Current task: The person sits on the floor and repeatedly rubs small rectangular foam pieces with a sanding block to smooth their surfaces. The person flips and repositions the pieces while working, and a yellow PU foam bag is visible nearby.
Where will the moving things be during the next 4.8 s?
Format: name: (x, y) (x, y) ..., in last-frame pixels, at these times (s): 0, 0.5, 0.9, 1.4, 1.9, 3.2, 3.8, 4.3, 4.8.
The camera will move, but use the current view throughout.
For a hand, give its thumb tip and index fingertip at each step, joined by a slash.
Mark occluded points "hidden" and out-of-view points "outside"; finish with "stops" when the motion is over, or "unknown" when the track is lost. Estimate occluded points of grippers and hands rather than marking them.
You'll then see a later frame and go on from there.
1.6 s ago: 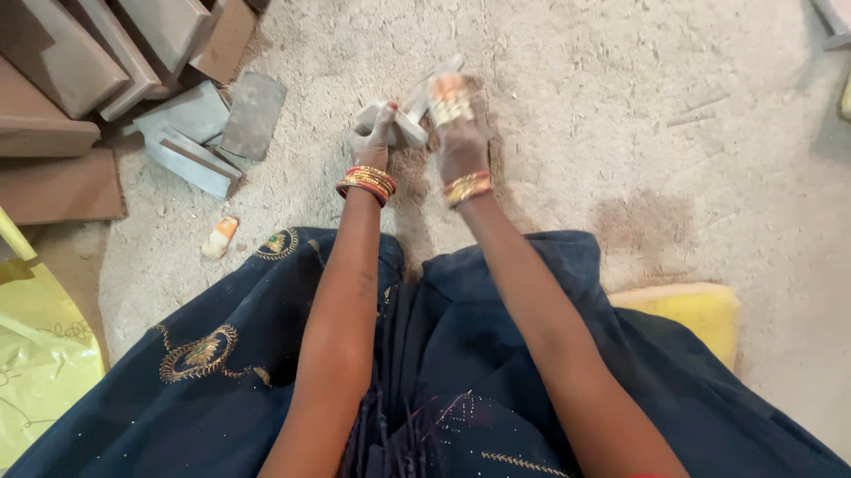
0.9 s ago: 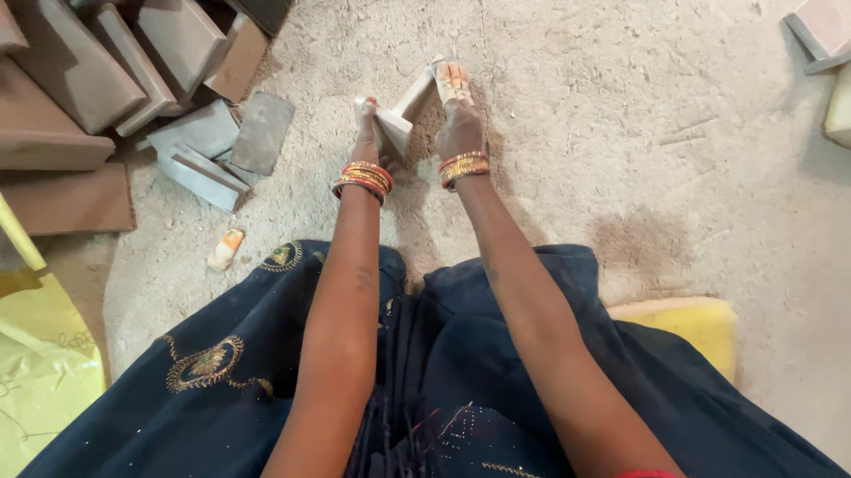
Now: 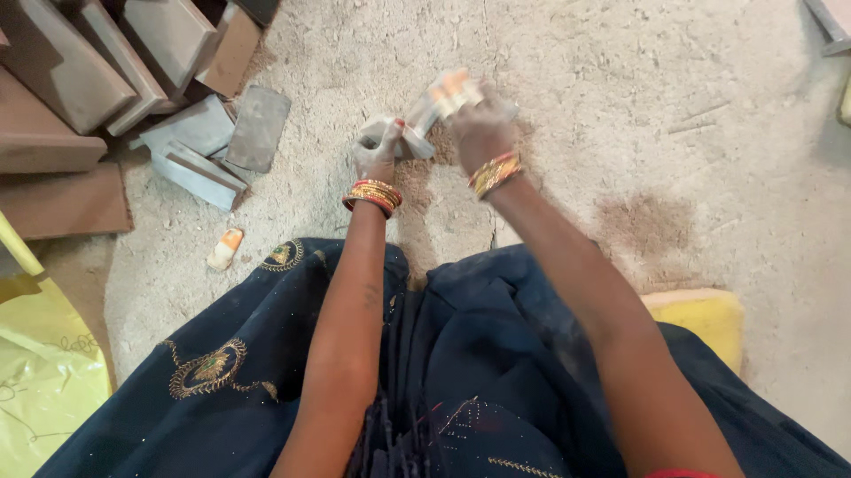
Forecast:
brown T-shaped foam piece: (423, 116) (429, 107) (425, 112) (432, 117) (407, 131) (421, 145) (434, 173) (422, 144) (431, 138)
small gray sanding pad: (445, 92) (470, 74) (451, 122) (494, 89) (440, 153) (461, 104) (488, 132) (418, 155) (433, 157)
left hand: (398, 116)/(385, 124) (400, 116)/(392, 125) (399, 118)/(380, 127) (412, 132)/(372, 118) (393, 127)/(350, 85) (399, 163)/(385, 141) (432, 206)/(382, 152) (422, 182)/(405, 155) (429, 181)/(399, 149)
right hand: (452, 115)/(439, 95) (464, 107)/(467, 113) (459, 153)/(458, 141) (505, 116)/(498, 104) (447, 188)/(445, 164) (444, 110)/(442, 95) (485, 155)/(494, 130) (411, 178)/(400, 147) (435, 190)/(414, 160)

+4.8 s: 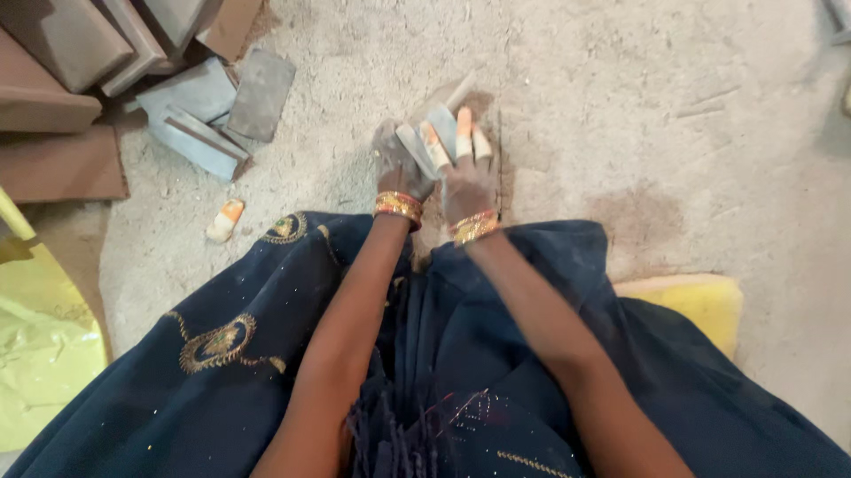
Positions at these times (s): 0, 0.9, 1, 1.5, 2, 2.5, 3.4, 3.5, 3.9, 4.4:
brown T-shaped foam piece: (439, 112) (417, 124) (421, 119) (417, 122) (420, 114) (415, 123) (425, 110) (425, 110) (436, 120) (443, 120)
small gray sanding pad: (443, 130) (445, 97) (455, 87) (453, 100) (434, 134) (455, 99) (433, 129) (429, 131) (458, 111) (474, 97)
left hand: (435, 156)/(407, 123) (424, 164)/(400, 148) (424, 164)/(409, 154) (429, 174)/(408, 156) (422, 172)/(412, 162) (423, 172)/(406, 158) (434, 168)/(394, 120) (433, 164)/(404, 120) (436, 176)/(422, 141) (430, 169)/(420, 135)
right hand: (443, 164)/(424, 132) (455, 100)/(468, 101) (461, 94)/(474, 95) (436, 105)/(463, 98) (439, 115)/(446, 106) (441, 98)/(467, 87) (431, 173)/(425, 142) (425, 165)/(421, 138) (464, 137)/(449, 107) (472, 120)/(467, 108)

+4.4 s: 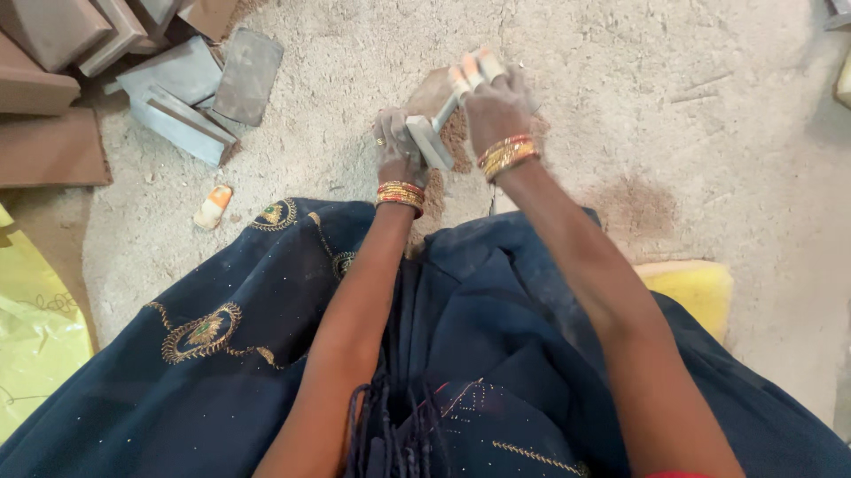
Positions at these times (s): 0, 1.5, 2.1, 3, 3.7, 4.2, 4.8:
brown T-shaped foam piece: (436, 105) (420, 94) (411, 89) (436, 95) (434, 103) (437, 103) (418, 98)
small gray sanding pad: (468, 80) (426, 112) (421, 99) (455, 109) (474, 112) (488, 96) (491, 116)
left hand: (424, 155)/(413, 121) (423, 141)/(386, 111) (420, 139)/(379, 106) (430, 136)/(417, 108) (426, 146)/(432, 117) (412, 144)/(423, 105) (397, 122)/(397, 101)
right hand: (466, 104)/(461, 91) (434, 129)/(425, 107) (428, 106)/(416, 83) (467, 133)/(453, 112) (476, 132)/(464, 99) (485, 121)/(483, 119) (495, 131)/(491, 107)

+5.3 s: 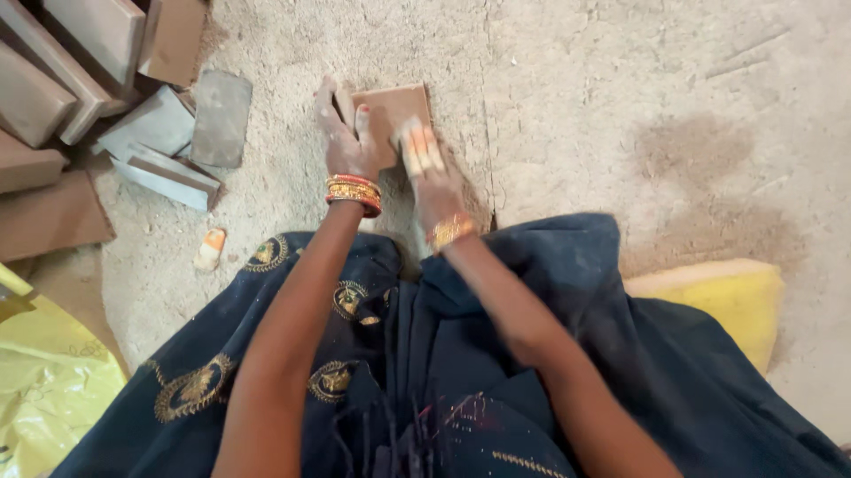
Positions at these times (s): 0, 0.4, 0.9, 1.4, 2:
small gray sanding pad: (411, 135) (428, 150) (384, 131) (379, 118) (395, 150)
left hand: (362, 106)/(324, 79) (359, 106)/(329, 84) (340, 104)/(333, 85) (340, 101)/(334, 83) (337, 92)/(331, 79)
right hand: (426, 174)/(410, 131) (437, 167)/(425, 128) (390, 162)/(373, 129) (389, 163)/(374, 122) (401, 194)/(394, 159)

